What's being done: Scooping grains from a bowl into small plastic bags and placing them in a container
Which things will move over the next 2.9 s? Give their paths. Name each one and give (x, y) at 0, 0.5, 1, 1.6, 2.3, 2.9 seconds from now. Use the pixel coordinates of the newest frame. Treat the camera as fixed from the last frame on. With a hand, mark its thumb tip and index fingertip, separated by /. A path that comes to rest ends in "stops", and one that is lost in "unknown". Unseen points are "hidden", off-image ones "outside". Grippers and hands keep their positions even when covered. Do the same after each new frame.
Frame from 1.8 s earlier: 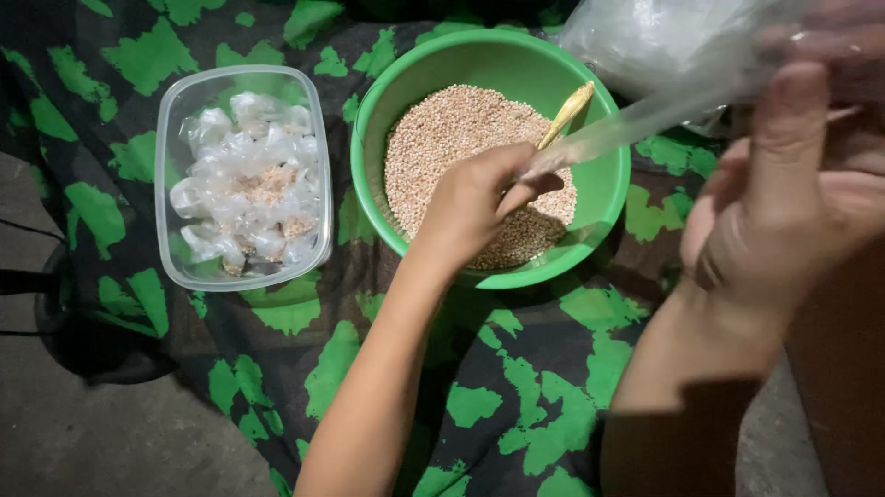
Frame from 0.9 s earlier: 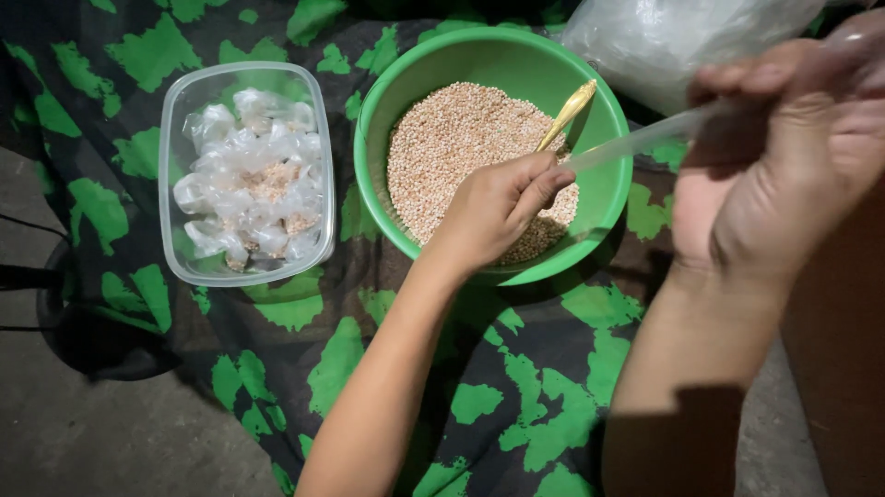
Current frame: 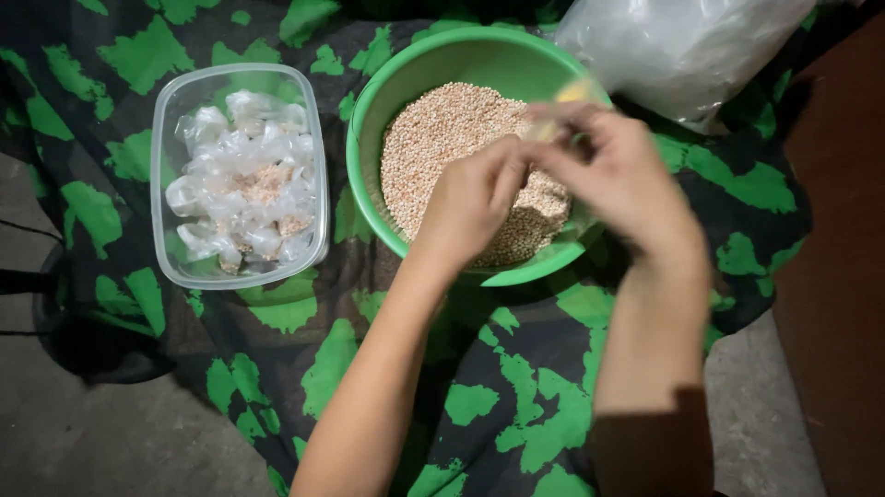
small clear plastic bag: (542, 133) (611, 106) (517, 138) (512, 151) (479, 115) (483, 110)
left hand: (518, 163)/(532, 164) (556, 184)/(531, 194) (465, 122)/(466, 102) (488, 169)/(487, 140) (478, 129)/(479, 109) (485, 128)/(501, 126)
right hand: (532, 158)/(526, 119) (586, 105)/(593, 100) (550, 149)/(550, 138) (521, 158)/(533, 128) (491, 129)/(497, 122) (511, 118)/(521, 111)

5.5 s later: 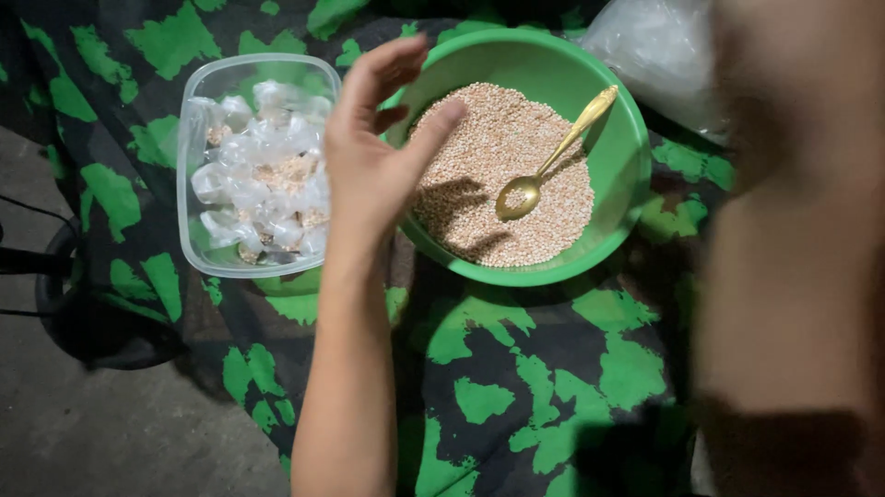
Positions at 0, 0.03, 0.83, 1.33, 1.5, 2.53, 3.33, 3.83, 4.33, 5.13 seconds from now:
gold metal spoon: (553, 156) (553, 156) (553, 156) (553, 156) (553, 156) (553, 156) (553, 156) (553, 156) (555, 156) (589, 128)
small clear plastic bag: hidden hidden (538, 135) (521, 134) (523, 121) (510, 125) (505, 132) (432, 137) (470, 149) (468, 143)
left hand: (467, 115)/(424, 51) (486, 128)/(432, 38) (441, 166)/(447, 156) (422, 133)/(417, 136) (395, 121)/(392, 112) (503, 141)/(493, 74) (389, 146)/(396, 130) (295, 116)/(281, 106) (476, 126)/(455, 148) (462, 113)/(455, 150)

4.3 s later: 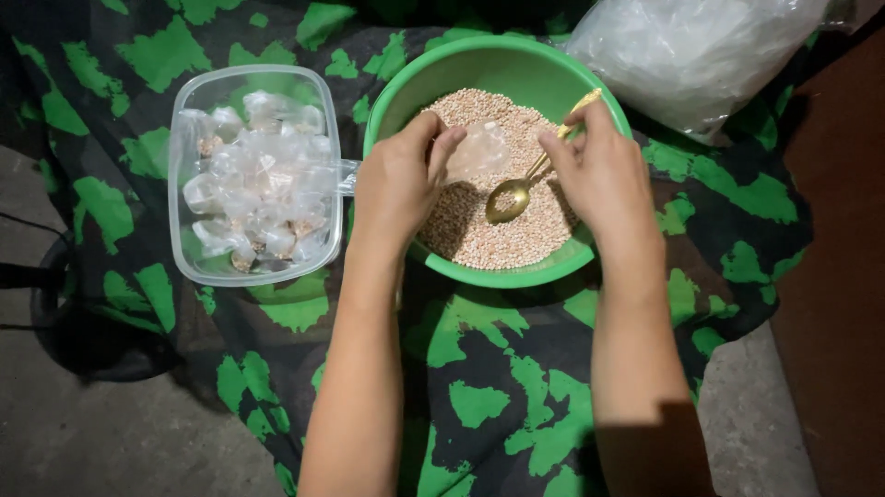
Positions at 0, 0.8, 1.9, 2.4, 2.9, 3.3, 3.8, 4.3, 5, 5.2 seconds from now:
gold metal spoon: (541, 160) (572, 132) (647, 139) (607, 147) (689, 135) (585, 157) (596, 164) stops
small clear plastic bag: (456, 155) (453, 148) (462, 167) (476, 180) (511, 181) (530, 143) (551, 173) (603, 168) (597, 146) (540, 171)
left hand: (461, 132)/(442, 154) (447, 119)/(441, 155) (459, 137)/(441, 176) (478, 146)/(463, 192) (508, 155)/(503, 205) (524, 117)/(546, 127) (575, 174)/(582, 140) (536, 221)/(545, 173) (535, 171)/(528, 201) (527, 180)/(527, 198)
right hand: (539, 142)/(563, 131) (608, 108)/(651, 64) (727, 115)/(745, 94) (676, 117)/(696, 94) (787, 114)/(801, 89) (632, 143)/(642, 129) (573, 137)/(593, 118) (683, 115)/(785, 86) (646, 107)/(679, 68) (539, 166)/(560, 152)

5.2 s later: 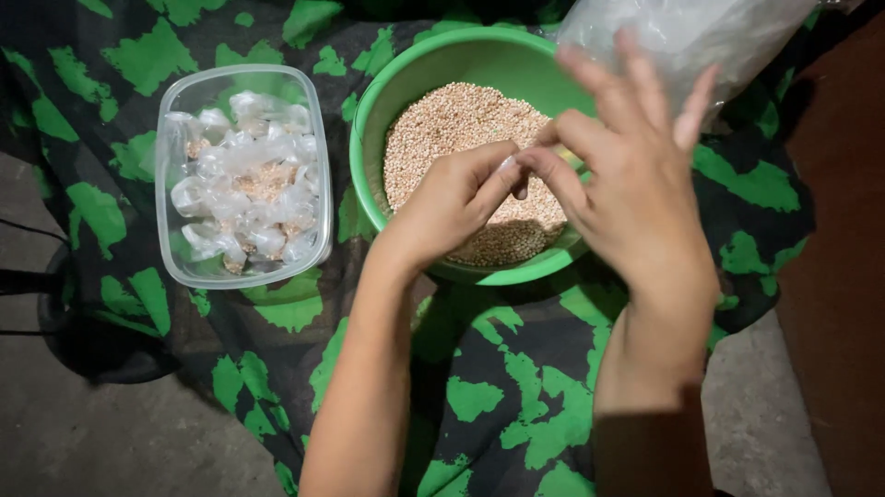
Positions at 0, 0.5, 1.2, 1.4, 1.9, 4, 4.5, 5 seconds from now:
small clear plastic bag: (528, 160) (485, 154) (491, 196) (484, 186) (486, 122) hidden hidden (239, 119)
left hand: (516, 170)/(517, 189) (472, 132)/(466, 122) (503, 202)/(506, 178) (508, 188)/(498, 165) (484, 114)/(485, 97) (283, 90)/(257, 62) (301, 87)/(289, 63) (493, 130)/(442, 29)
right hand: (527, 155)/(548, 140) (546, 181)/(514, 180) (508, 176)/(499, 158) (502, 164)/(502, 144) (479, 153)/(496, 142) unknown

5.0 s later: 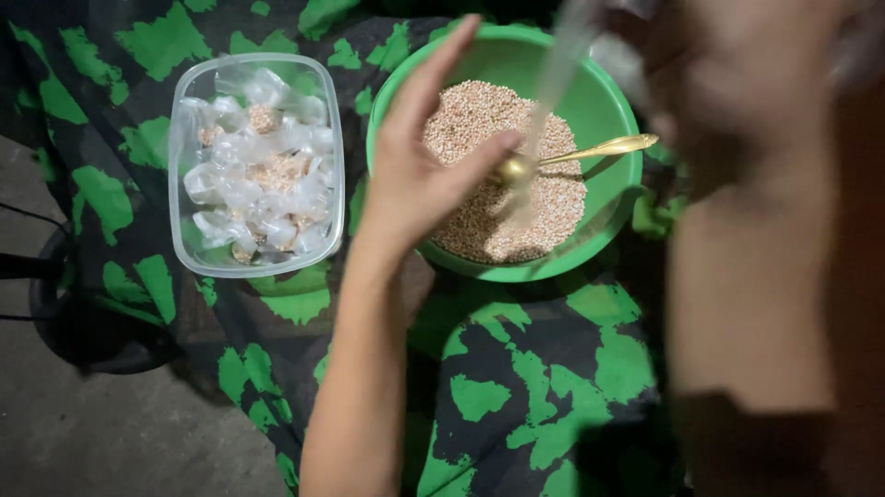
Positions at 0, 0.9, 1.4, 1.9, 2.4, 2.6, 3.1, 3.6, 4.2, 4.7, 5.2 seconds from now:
gold metal spoon: (567, 156) (567, 156) (567, 156) (567, 156) (567, 156) (567, 156) (567, 156) (567, 156) (576, 161) (582, 146) (610, 157)
small clear plastic bag: hidden (496, 93) (507, 113) (506, 150) (422, 141) (415, 125) (440, 101) (436, 162) (480, 158) (480, 146) (480, 150)
crumpled clear plastic bag: hidden hidden (659, 205) (665, 216) (671, 227) stops
left hand: (514, 137)/(470, 37) (364, 84)/(367, 70) (354, 114)/(333, 79) (486, 172)/(482, 141) (362, 89)/(363, 80) (338, 81)/(338, 70) (312, 98)/(274, 63) (301, 154)/(283, 107) (483, 154)/(472, 156) (471, 121)/(471, 163) (475, 125)/(462, 167)

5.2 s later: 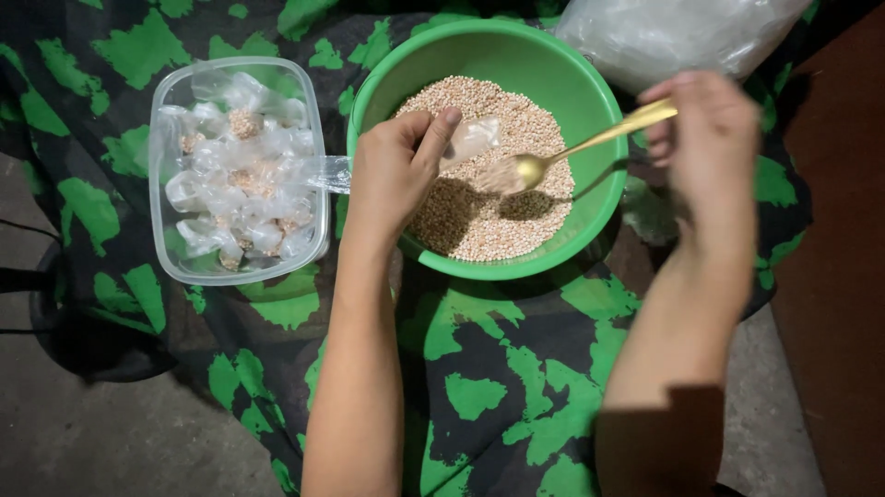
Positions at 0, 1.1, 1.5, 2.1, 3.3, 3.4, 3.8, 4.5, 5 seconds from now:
gold metal spoon: (588, 142) (645, 118) (653, 110) (574, 167) (628, 133) (651, 124) (569, 161) (579, 136) (579, 136)
small clear plastic bag: (460, 141) (486, 178) (482, 171) (470, 152) (485, 189) (480, 174) (483, 167) (560, 130) (597, 126)
left hand: (454, 114)/(444, 158) (506, 213)/(498, 205) (507, 200)/(511, 174) (493, 173)/(499, 154) (493, 141)/(483, 200) (483, 128)/(492, 185) (494, 97)/(517, 103) (532, 193)/(551, 164) (531, 209)/(548, 182)
right hand: (681, 79)/(651, 92) (801, 24)/(763, 21) (831, 45)/(763, 44) (637, 98)/(616, 111) (770, 57)/(732, 70) (811, 64)/(773, 59) (632, 115)/(632, 119) (619, 45)/(634, 52) (651, 43)/(686, 60)

